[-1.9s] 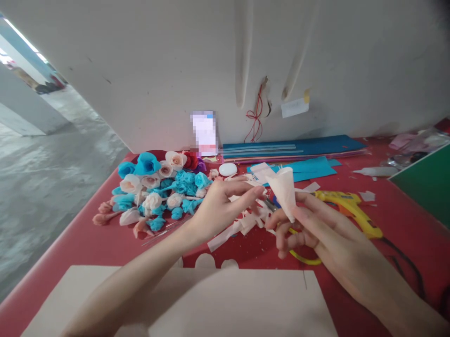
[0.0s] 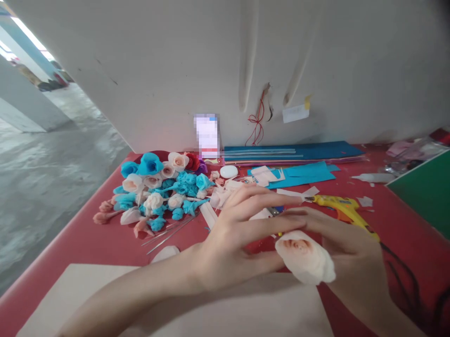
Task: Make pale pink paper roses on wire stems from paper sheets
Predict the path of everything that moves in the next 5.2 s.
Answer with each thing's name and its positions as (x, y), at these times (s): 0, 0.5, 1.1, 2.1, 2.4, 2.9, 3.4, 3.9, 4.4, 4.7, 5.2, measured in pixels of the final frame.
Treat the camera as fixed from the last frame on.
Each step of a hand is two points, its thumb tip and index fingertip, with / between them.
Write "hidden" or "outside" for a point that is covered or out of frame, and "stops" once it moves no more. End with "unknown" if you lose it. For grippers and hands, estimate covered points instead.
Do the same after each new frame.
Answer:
pale pink paper rose on wire stem: (304, 256) (284, 217) (300, 206) (276, 224) (275, 223) (284, 228) (302, 228) (313, 220) (303, 216) (304, 215) (300, 216)
pale pink paper petal: (166, 254) (166, 254) (166, 254) (148, 286) (154, 278) (126, 302) hidden hidden hidden hidden hidden
left hand: (301, 250)/(310, 226) (293, 238)/(287, 230) (248, 203)/(263, 188) (167, 261)/(175, 263) (164, 258)/(169, 265) (176, 229)/(185, 226) (266, 185)/(268, 169) (262, 196)/(280, 190) (276, 211)/(308, 234) (287, 223)/(314, 209) (297, 236)/(304, 227)
right hand: (285, 230)/(287, 236) (283, 235)/(276, 225) (285, 227)/(280, 226) (274, 246)/(272, 241) (273, 247)/(270, 246) (273, 259)/(274, 258) (283, 249)/(278, 239) (291, 235)/(287, 237) (281, 226)/(283, 220) (281, 227)/(284, 217) (282, 227)/(282, 229)

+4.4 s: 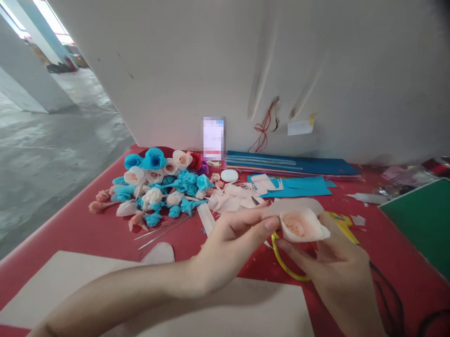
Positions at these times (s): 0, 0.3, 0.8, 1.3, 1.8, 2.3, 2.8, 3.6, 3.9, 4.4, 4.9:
pale pink paper rose on wire stem: (302, 227) (303, 226) (300, 226) (277, 199) (280, 206) (281, 206) (283, 208) (293, 211) (298, 210) (291, 217) (279, 225)
left hand: (278, 218)/(309, 243) (288, 231)/(316, 220) (295, 245)/(304, 237) (278, 210)/(279, 221) (283, 218)/(288, 218) (282, 218)/(282, 232) (287, 226)/(284, 227) (264, 201)/(284, 199) (292, 232)/(303, 229) (300, 246)/(303, 243) (295, 257)/(296, 243)
right hand: (280, 234)/(282, 229) (279, 235)/(283, 225) (280, 235)/(281, 237) (296, 227)/(295, 217) (285, 231)/(278, 220) (280, 232)/(275, 228) (277, 228)/(269, 223) (286, 225)/(275, 211) (292, 227)/(278, 216) (288, 234)/(271, 218) (285, 242)/(279, 249)

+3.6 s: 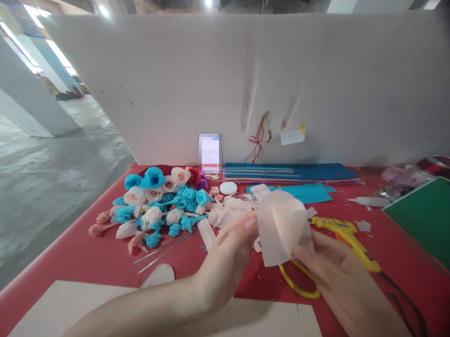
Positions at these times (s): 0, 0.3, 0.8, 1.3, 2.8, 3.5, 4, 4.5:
pale pink paper rose on wire stem: (289, 226) (292, 225) (286, 232) (275, 242) (266, 254) (273, 265) (281, 274) (292, 287)
pale pink paper petal: (279, 226) (290, 224) (285, 229) (271, 238) (280, 254) (285, 264) (290, 268) (293, 278)
left hand: (258, 217)/(278, 213) (287, 248)/(298, 245) (296, 263)/(300, 259) (292, 275)/(293, 260) (280, 264)/(286, 219) (267, 263)/(293, 282) (270, 267)/(284, 289) (276, 278)/(291, 299)
right hand: (283, 240)/(272, 226) (287, 244)/(274, 231) (283, 251)/(268, 233) (282, 259)/(278, 267) (294, 266)/(292, 269) (298, 281)/(286, 264) (311, 289)/(300, 272) (321, 280)/(318, 288)

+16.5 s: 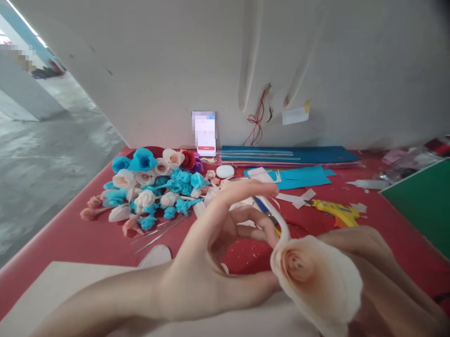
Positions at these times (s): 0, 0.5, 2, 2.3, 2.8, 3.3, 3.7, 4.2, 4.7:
pale pink paper rose on wire stem: (314, 279) (318, 270) (262, 207) (253, 202) (258, 210) (257, 211) (249, 213) (245, 211) (250, 217)
pale pink paper petal: (283, 231) (318, 221) (268, 203) (262, 204) (269, 208) (266, 214) (255, 215) (252, 214) (256, 219)
left hand: (287, 281)/(291, 196) (277, 249)/(264, 209) (284, 236)/(276, 223) (281, 229)/(275, 224) (285, 239)/(277, 223) (289, 251)/(282, 249) (284, 244)/(283, 237) (283, 237)/(284, 233) (291, 251)/(288, 228)

